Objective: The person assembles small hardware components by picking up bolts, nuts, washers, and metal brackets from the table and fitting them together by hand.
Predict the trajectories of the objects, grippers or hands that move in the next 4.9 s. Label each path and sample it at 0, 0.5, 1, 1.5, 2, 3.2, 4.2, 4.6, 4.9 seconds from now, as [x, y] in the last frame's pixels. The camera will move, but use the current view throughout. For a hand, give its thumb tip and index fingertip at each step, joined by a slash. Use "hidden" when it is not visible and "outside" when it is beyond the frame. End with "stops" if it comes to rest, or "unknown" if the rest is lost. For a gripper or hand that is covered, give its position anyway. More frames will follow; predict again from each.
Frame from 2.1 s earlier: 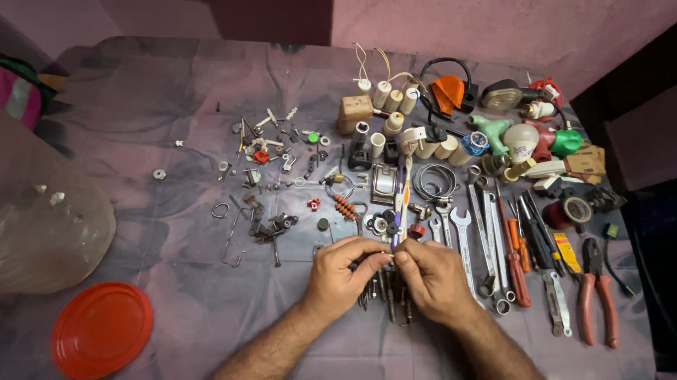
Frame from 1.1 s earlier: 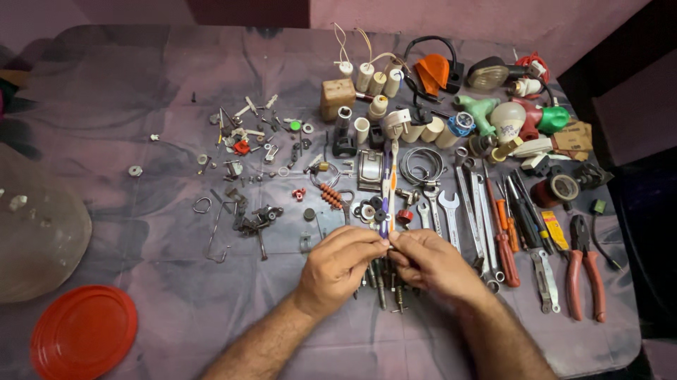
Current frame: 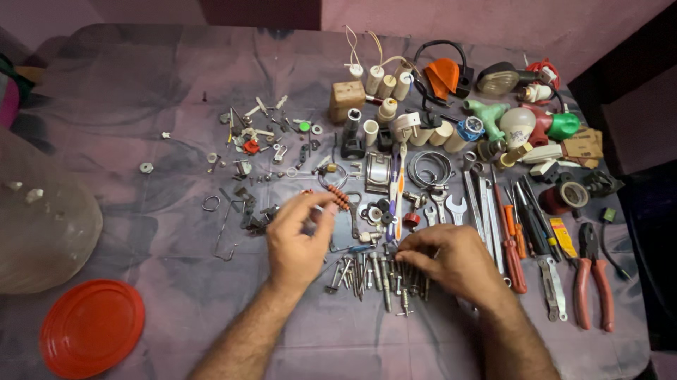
small silver screw: [396, 255] [394, 247] [388, 246] [385, 244] [410, 239] [390, 258] hidden hidden hidden
left hand: [332, 207]/[331, 195] [390, 250]/[383, 241] [384, 242]/[378, 240] [384, 244]/[380, 234] [304, 194]/[300, 179] [297, 198]/[289, 177] [303, 197]/[295, 183] [279, 191]/[274, 186] [281, 190]/[275, 181]
right hand: [401, 258]/[402, 248] [406, 256]/[405, 242] [399, 257]/[403, 244] [401, 258]/[399, 244] [421, 248]/[416, 238] [396, 264]/[392, 250] [394, 257]/[392, 246] [435, 230]/[441, 221] [435, 227]/[438, 221]

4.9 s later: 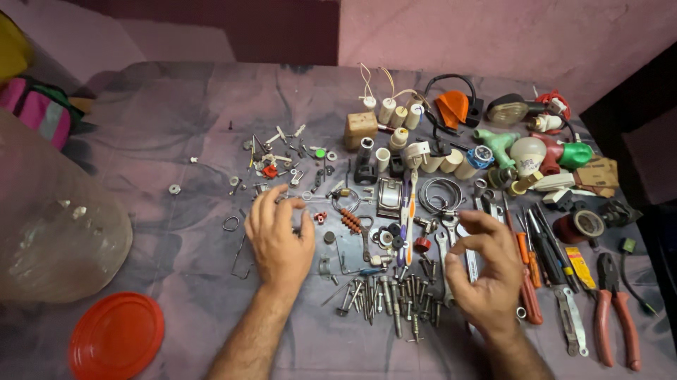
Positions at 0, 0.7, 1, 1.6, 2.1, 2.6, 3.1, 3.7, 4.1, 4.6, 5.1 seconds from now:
left hand: [304, 214]/[299, 206] [310, 211]/[305, 198] [312, 211]/[306, 206] [311, 217]/[303, 210] [390, 246]/[386, 238] [336, 201]/[332, 197] [292, 170]/[296, 169] [335, 190]/[330, 189] [392, 235]/[387, 230] [379, 269]/[379, 252] [296, 252]/[285, 228]
right hand: [451, 255]/[455, 250] [445, 258]/[454, 227] [433, 255]/[429, 246] [422, 260]/[419, 252] [433, 244]/[430, 238] [436, 248]/[433, 242] [430, 253]/[427, 244] [434, 247]/[434, 241] [438, 244]/[437, 237] [432, 248]/[432, 243] [419, 259]/[417, 254]

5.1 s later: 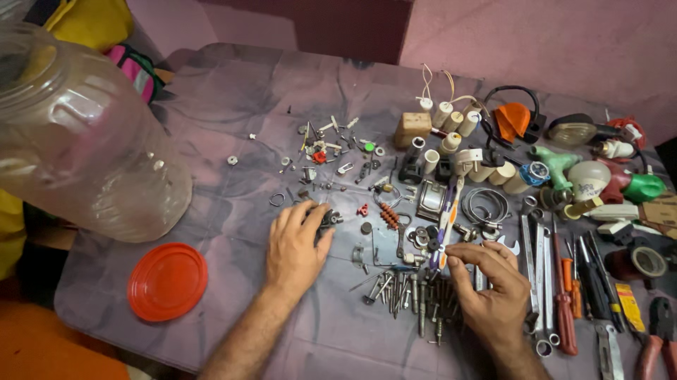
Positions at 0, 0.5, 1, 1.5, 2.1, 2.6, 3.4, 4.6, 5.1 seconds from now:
bunch of dark bolts and nuts: [329, 220] [329, 210] [359, 216] [424, 249] [418, 240] [390, 215] [402, 231] [410, 253] [409, 250]
steel hex nut: hidden hidden hidden hidden [438, 257] [448, 243] hidden hidden hidden
left hand: [331, 231]/[324, 205] [330, 220]/[324, 200] [358, 224]/[360, 210] [414, 264]/[421, 248] [411, 265]/[422, 251] [386, 240]/[394, 222] [403, 254]/[406, 228] [418, 274]/[420, 251] [417, 271]/[417, 251]
right hand: [452, 258]/[451, 252] [450, 255]/[451, 251] [435, 261]/[436, 253] [430, 266]/[432, 250] [443, 264]/[443, 251] [454, 251]/[455, 237] [433, 257]/[437, 245] [424, 258]/[429, 251] [430, 255]/[432, 253]

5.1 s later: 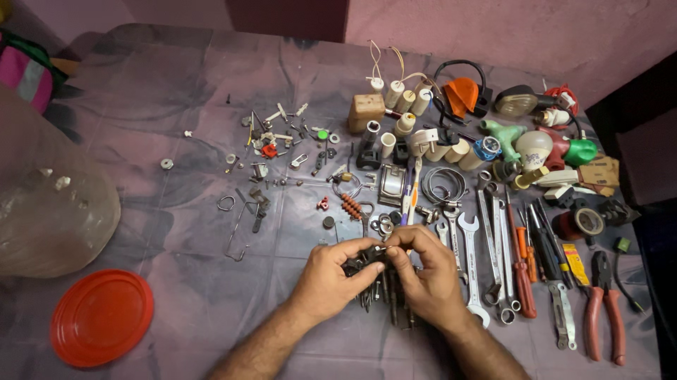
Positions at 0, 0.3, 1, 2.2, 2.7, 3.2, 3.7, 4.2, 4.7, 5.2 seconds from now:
bunch of dark bolts and nuts: [365, 260] [363, 260] [344, 232] [353, 232] [334, 225] [337, 227] [343, 221] [337, 213] [347, 225] [368, 244]
steel hex nut: [385, 247] [386, 249] [395, 219] hidden hidden hidden hidden hidden hidden hidden
left hand: [380, 267]/[378, 245] [380, 266]/[378, 245] [355, 239]/[359, 222] [350, 238]/[362, 217] [326, 217]/[340, 204] [331, 220]/[345, 205] [337, 241]/[348, 201] [340, 232]/[347, 201] [355, 244]/[355, 209] [363, 263]/[376, 234]
right hand: [391, 249]/[393, 245] [393, 250]/[390, 247] [401, 228]/[402, 223] [382, 260]/[384, 248] [398, 270]/[392, 261] [398, 270]/[382, 263] [482, 331]/[481, 324] [545, 337]/[528, 338] [446, 243]/[434, 240] [396, 257]/[397, 237]

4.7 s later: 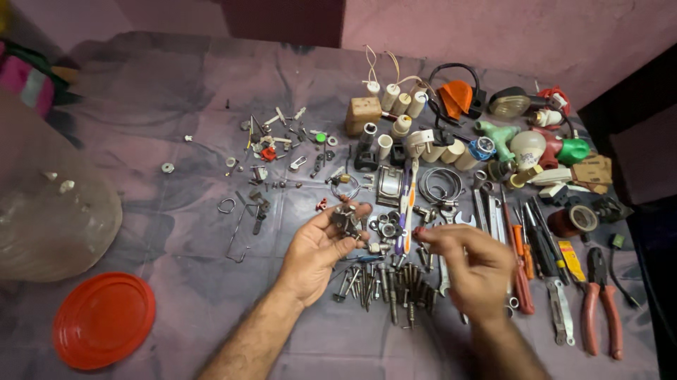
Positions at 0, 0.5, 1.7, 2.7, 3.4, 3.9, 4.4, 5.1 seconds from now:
bunch of dark bolts and nuts: [346, 223] [366, 240] [333, 213] [325, 210] [341, 222] [350, 227] [333, 215] [347, 226]
short steel bolt: hidden hidden hidden hidden hidden hidden [373, 276] [388, 245]
left hand: [354, 240]/[354, 207] [362, 259]/[374, 230] [338, 219]/[346, 207] [336, 216]/[336, 201] [350, 228]/[353, 210] [359, 236]/[359, 215] [343, 221]/[343, 202] [336, 220]/[352, 204]
right hand: [442, 237]/[431, 235] [394, 252]/[394, 232] [418, 235]/[424, 220] [375, 311]/[374, 291] [408, 263]/[409, 246] [374, 246]/[373, 232] [373, 282]/[373, 265] [394, 251]/[393, 238]

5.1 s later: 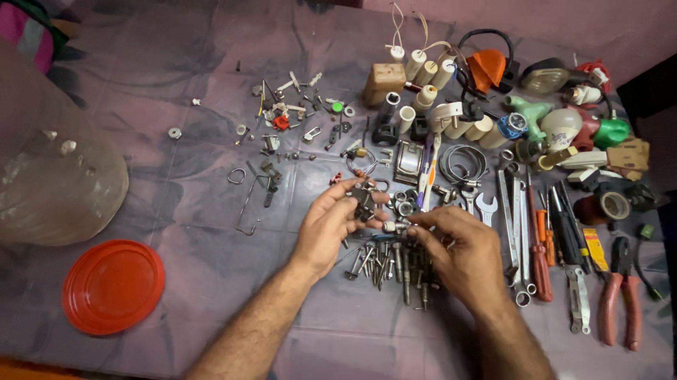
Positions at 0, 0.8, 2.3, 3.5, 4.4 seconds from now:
bunch of dark bolts and nuts: [363, 203] [386, 230] [368, 218] [381, 234] [327, 203]
left hand: [352, 196]/[369, 180] [376, 230]/[394, 213] [363, 208]/[376, 206] [403, 255]/[395, 226] [345, 209]/[329, 192]

